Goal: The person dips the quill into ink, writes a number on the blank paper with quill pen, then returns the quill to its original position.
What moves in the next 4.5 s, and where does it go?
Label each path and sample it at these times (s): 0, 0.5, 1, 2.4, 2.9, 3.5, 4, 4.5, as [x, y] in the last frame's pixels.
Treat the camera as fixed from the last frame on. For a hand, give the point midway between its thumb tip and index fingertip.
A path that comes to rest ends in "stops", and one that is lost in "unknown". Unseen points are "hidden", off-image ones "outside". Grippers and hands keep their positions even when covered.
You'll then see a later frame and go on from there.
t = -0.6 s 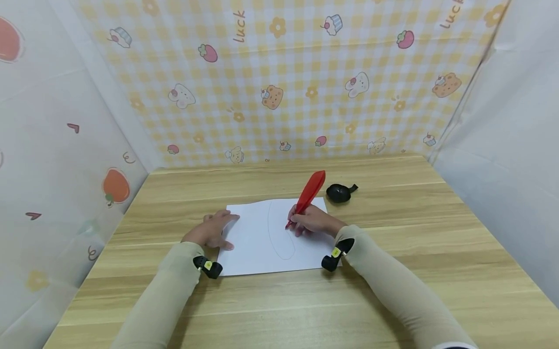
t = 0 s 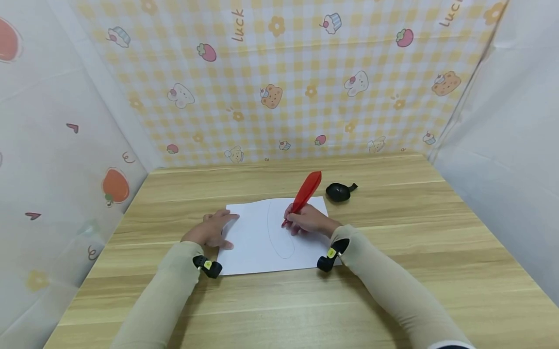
red feather quill pen: [302, 197] [300, 198] [297, 199] [293, 204] stops
right hand: [283, 219] [280, 220] [277, 221] [273, 227] stops

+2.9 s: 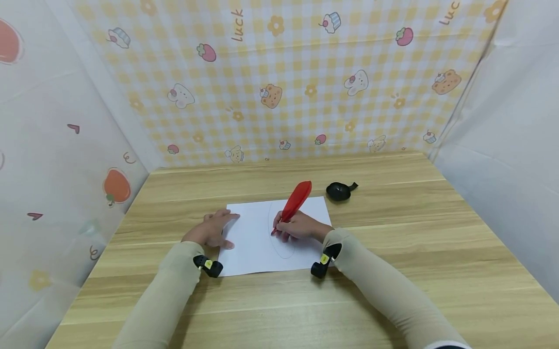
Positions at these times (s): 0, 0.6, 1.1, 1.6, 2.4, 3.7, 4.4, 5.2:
red feather quill pen: [293, 205] [293, 205] [292, 204] [293, 203] [312, 195] [374, 179] [366, 194] [366, 213]
right hand: [273, 229] [273, 231] [272, 230] [273, 228] [291, 218] [348, 187] [355, 191] [356, 194]

